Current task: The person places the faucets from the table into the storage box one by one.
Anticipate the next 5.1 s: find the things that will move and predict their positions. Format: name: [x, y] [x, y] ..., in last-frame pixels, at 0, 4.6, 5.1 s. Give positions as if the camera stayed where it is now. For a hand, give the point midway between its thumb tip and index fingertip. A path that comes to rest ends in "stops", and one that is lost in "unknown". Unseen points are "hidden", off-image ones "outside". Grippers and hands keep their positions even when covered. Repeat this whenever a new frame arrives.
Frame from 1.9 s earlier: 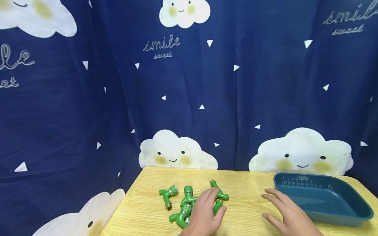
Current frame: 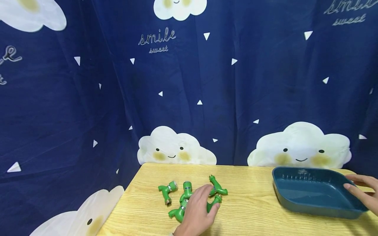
dark teal plastic storage box: [319, 191] hidden [288, 196]

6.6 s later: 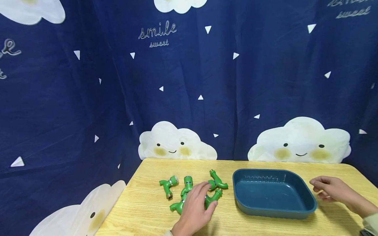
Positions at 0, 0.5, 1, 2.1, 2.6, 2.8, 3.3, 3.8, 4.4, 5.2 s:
dark teal plastic storage box: [274, 193] [273, 193] [272, 193] [255, 192] [250, 191] [251, 191] [251, 195] stops

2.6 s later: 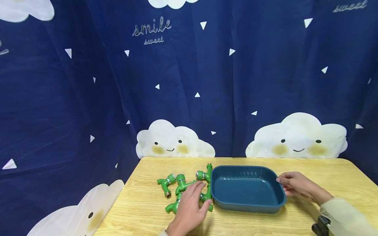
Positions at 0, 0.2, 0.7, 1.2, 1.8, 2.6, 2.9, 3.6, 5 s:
left hand: [209, 190] [208, 190] [209, 190] [208, 189] [207, 190] [207, 189] [206, 189] [201, 180] [206, 166]

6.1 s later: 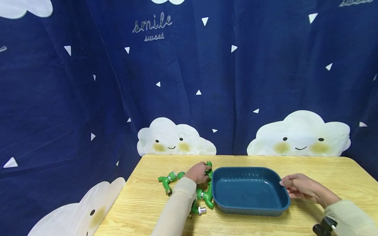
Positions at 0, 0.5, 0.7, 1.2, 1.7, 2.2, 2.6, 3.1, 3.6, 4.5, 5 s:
left hand: [211, 172] [206, 172] [207, 171] [211, 174] [209, 172] [208, 171] [206, 171] [203, 167] stops

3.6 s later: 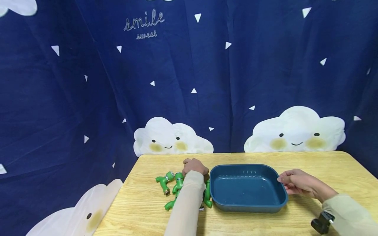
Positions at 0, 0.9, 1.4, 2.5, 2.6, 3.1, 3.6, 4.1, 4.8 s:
green plastic faucet: hidden hidden hidden hidden hidden hidden [222, 168] [228, 172] [235, 178]
left hand: [201, 164] [203, 162] [202, 165] [207, 161] [208, 161] [216, 164] [226, 168] [235, 174] [243, 181]

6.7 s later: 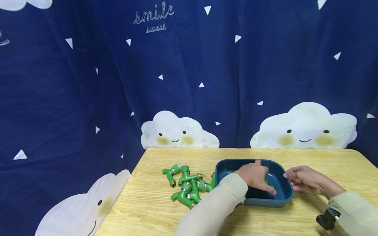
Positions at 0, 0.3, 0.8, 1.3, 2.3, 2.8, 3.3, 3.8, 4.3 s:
green plastic faucet: [266, 180] [266, 181] [259, 184] [263, 187] [270, 190] stops
left hand: [274, 184] [275, 184] [277, 183] [279, 185] [281, 189] [280, 188] unknown

